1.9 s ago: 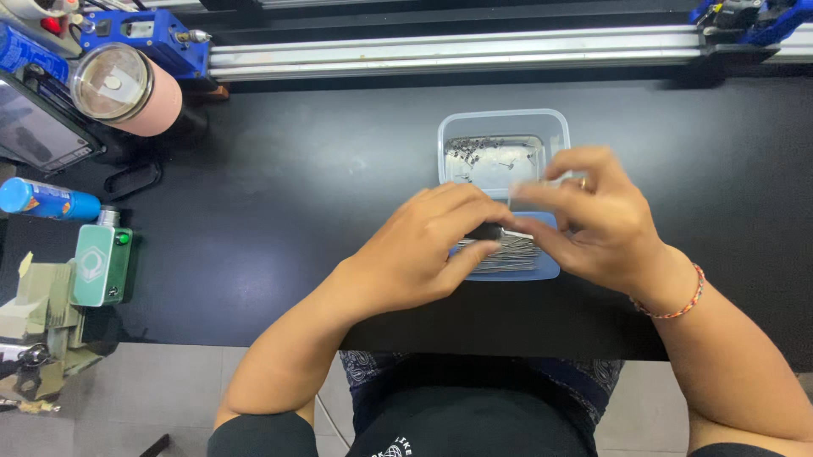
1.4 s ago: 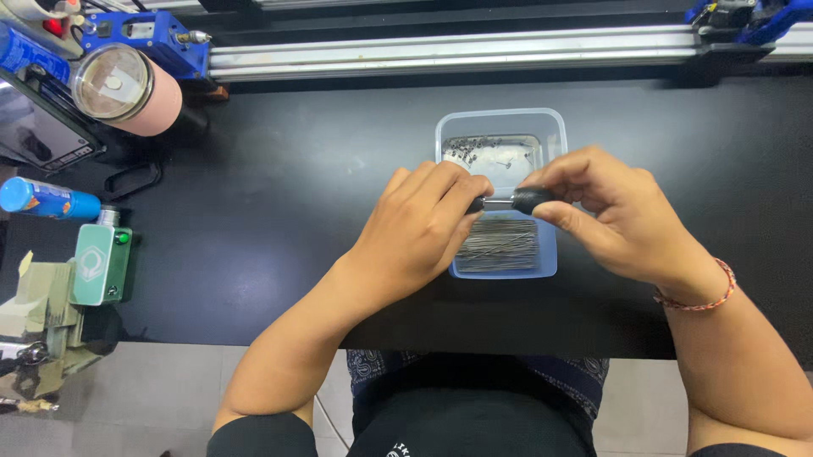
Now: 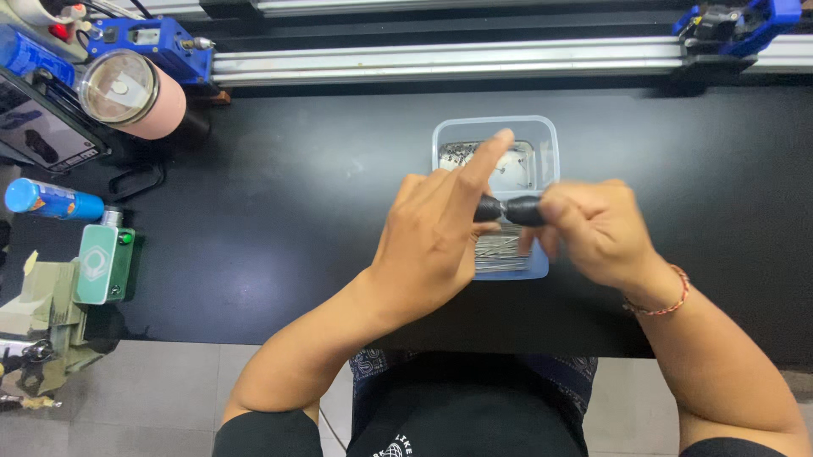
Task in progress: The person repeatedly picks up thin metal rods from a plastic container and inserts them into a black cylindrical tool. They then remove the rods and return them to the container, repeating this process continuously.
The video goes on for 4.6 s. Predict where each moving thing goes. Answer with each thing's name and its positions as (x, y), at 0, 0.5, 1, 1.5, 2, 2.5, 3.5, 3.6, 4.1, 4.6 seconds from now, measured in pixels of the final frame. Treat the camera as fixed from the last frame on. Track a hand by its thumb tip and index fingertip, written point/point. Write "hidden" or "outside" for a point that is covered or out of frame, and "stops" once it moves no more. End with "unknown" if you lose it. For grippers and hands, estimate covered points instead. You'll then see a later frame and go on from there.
black tool handle with metal pin: (484, 208) (484, 209) (481, 212) (482, 210) (425, 163) (461, 235) (472, 209) (469, 204) (463, 205) (472, 214)
black rounded cylindrical tool cap: (525, 211) (523, 209) (519, 212) (524, 210) hidden hidden (559, 214) (543, 219) (521, 202) (519, 214)
left hand: (479, 216)/(500, 144) (476, 208)/(503, 150) (473, 210)/(505, 159) (455, 202)/(502, 155) (429, 179)/(443, 124) (472, 251)/(486, 235) (471, 217)/(485, 199) (468, 213)/(478, 196) (464, 213)/(471, 195) (472, 224)/(479, 201)
right hand: (545, 198)/(551, 254) (544, 195)/(546, 241) (532, 203)/(525, 218) (513, 230)/(527, 195) (481, 250)/(498, 242) (536, 225)/(525, 232) (562, 233)/(538, 220) (537, 232)/(539, 225) (533, 216)/(533, 201) (528, 240)/(508, 200)

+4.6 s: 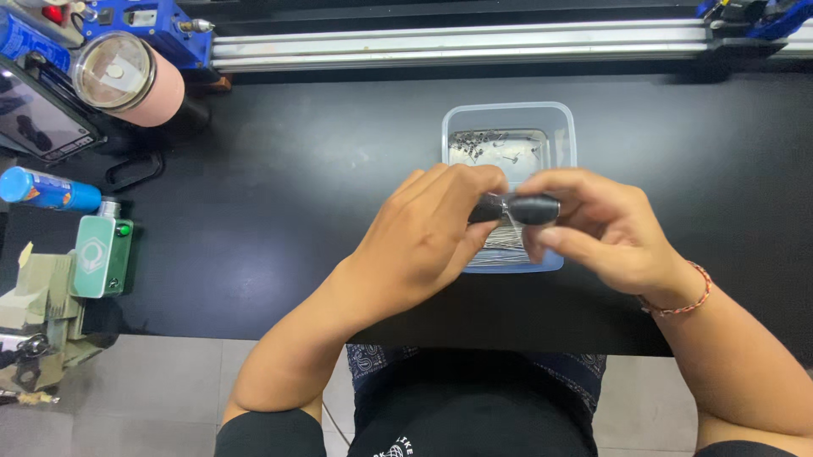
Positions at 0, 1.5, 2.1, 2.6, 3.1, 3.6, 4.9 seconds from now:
black tool handle with metal pin: (485, 208) (470, 198) (479, 201) (418, 148) (465, 178) (464, 219) (484, 202)
black rounded cylindrical tool cap: (535, 209) (531, 205) (538, 209) (566, 194) (577, 213) (590, 235) (544, 201)
thin metal rod: (512, 222) (502, 209) (511, 210) hidden hidden hidden hidden
left hand: (485, 219)/(494, 195) (483, 206)/(508, 193) (488, 203)/(526, 176) (421, 161)/(434, 102) (470, 195)/(489, 141) (475, 233)/(491, 216) (480, 209)/(492, 190)
right hand: (544, 236)/(524, 194) (533, 240)/(546, 177) (527, 227)/(542, 192) (539, 205)/(544, 190) (542, 241)/(536, 254) (543, 227)/(544, 229) (553, 218)/(555, 198)

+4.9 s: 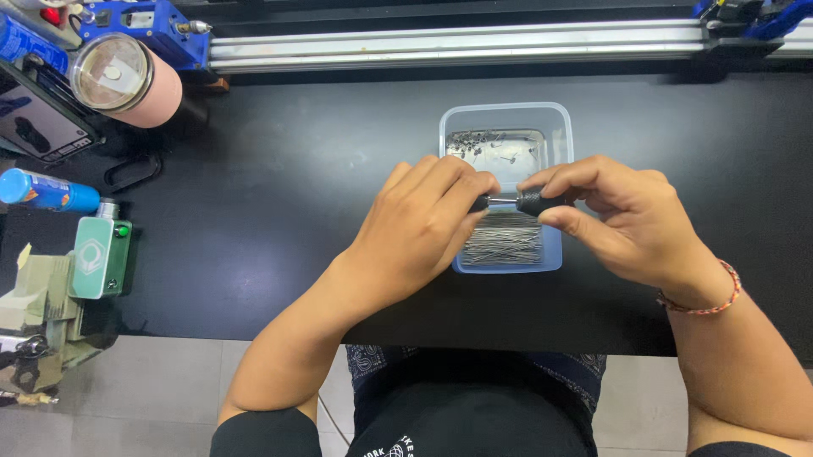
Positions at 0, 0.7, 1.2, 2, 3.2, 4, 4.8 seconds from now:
black tool handle with metal pin: (479, 202) (483, 210) (468, 201) (492, 215) (454, 192) (469, 175) (484, 239)
black rounded cylindrical tool cap: (539, 201) (523, 208) (525, 206) (535, 215) (535, 201) hidden hidden
thin metal rod: hidden (504, 252) (506, 238) (508, 218) hidden hidden hidden
left hand: (475, 209)/(486, 189) (489, 220)/(498, 195) (453, 207)/(505, 188) (485, 207)/(517, 162) (469, 215)/(490, 120) (462, 184)/(487, 157) (505, 263)/(512, 237)
right hand: (547, 217)/(549, 197) (551, 227)/(519, 219) (549, 205)/(532, 173) (552, 185)/(568, 269) (519, 219)/(529, 189) (535, 239)/(530, 251) (533, 214)/(529, 228)

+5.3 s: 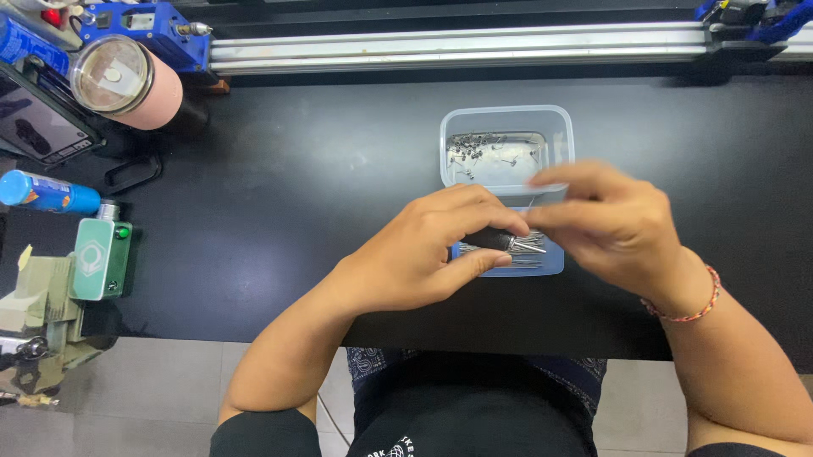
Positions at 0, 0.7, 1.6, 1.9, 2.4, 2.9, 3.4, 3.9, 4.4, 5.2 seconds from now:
black tool handle with metal pin: (488, 239) (484, 210) (465, 202) (476, 207) (471, 209) (471, 210) (486, 205) (441, 158) (476, 239) (490, 236)
black rounded cylindrical tool cap: hidden (520, 207) (527, 208) (536, 215) (535, 216) (538, 218) (535, 208) hidden hidden hidden
thin metal rod: (528, 212) (494, 211) (506, 230) (511, 236) (509, 233) (508, 225) (506, 206) hidden hidden hidden
left hand: (506, 255)/(524, 234) (479, 219)/(493, 197) (463, 218)/(503, 193) (488, 207)/(521, 200) (482, 211)/(520, 202) (491, 212)/(525, 203) (479, 211)/(516, 148) (439, 173)/(460, 115) (490, 254)/(503, 234) (508, 254)/(526, 230)
right hand: (538, 215)/(528, 221) (530, 229)/(529, 201) (529, 245)/(542, 193) (551, 177)/(563, 261) (552, 181)/(549, 263) (554, 185)/(554, 269) (524, 231)/(539, 193) (522, 248)/(532, 257) (536, 237)/(516, 242) (539, 208)/(537, 211)

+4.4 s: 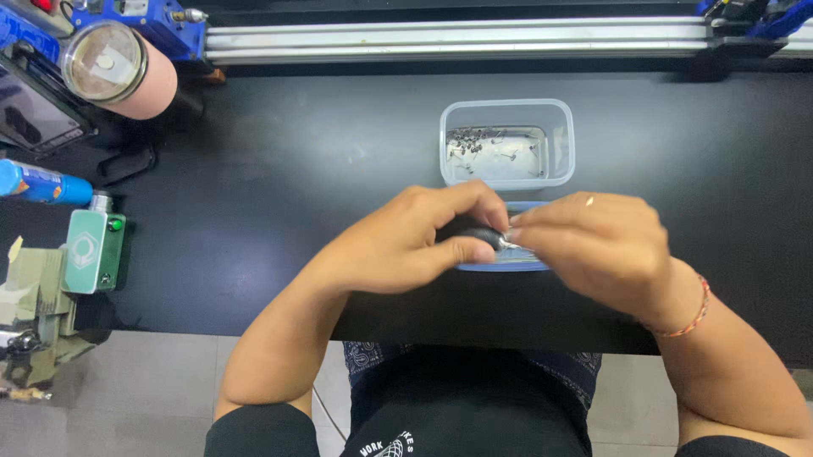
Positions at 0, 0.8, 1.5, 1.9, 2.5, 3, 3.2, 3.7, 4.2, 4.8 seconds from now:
black tool handle with metal pin: (474, 236) (489, 233) (480, 208) (482, 213) (465, 204) (466, 202) (492, 206) (493, 202) (498, 205) (454, 163)
thin metal rod: (511, 232) (518, 225) (497, 209) (512, 254) (508, 222) (500, 221) (509, 215) (510, 207) (509, 206) hidden
left hand: (488, 251)/(501, 231) (506, 251)/(524, 228) (487, 220)/(495, 193) (487, 226)/(496, 191) (480, 208)/(506, 196) (483, 210)/(509, 200) (489, 204)/(527, 147) (483, 204)/(522, 151) (464, 186)/(523, 157) (460, 179)/(477, 125)
right hand: (534, 235)/(514, 239) (537, 205)/(535, 208) (530, 228)/(532, 200) (555, 225)/(524, 212) (538, 249)/(542, 199) (534, 258)/(543, 191) (555, 183)/(548, 258) (562, 185)/(563, 259) (527, 230)/(541, 194) (532, 243)/(525, 249)

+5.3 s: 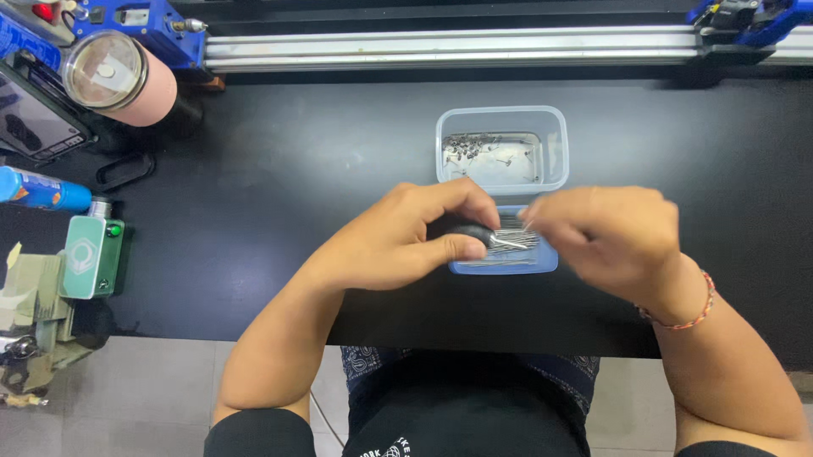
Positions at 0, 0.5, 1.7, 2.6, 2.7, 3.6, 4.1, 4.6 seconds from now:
black tool handle with metal pin: (467, 234) (478, 236) (474, 197) (485, 207) (476, 204) (493, 212) (493, 206) (484, 197)
black rounded cylindrical tool cap: hidden hidden (533, 192) (544, 213) (535, 209) (538, 210) (535, 205) (533, 199)
thin metal rod: (526, 226) (515, 219) hidden (513, 252) (515, 232) (510, 219) (507, 208) (506, 197)
left hand: (480, 247)/(493, 230) (498, 258)/(517, 232) (474, 203)/(483, 182) (475, 206)/(531, 194) (468, 211)/(522, 190) (496, 207)/(523, 195) (478, 204)/(522, 187) (493, 214)/(518, 149)
right hand: (543, 215)/(536, 223) (523, 221)/(521, 225) (538, 220)/(544, 188) (559, 175)/(558, 270) (568, 194)/(525, 192) (554, 171)/(557, 257) (552, 170)/(561, 253) (525, 221)/(534, 183)

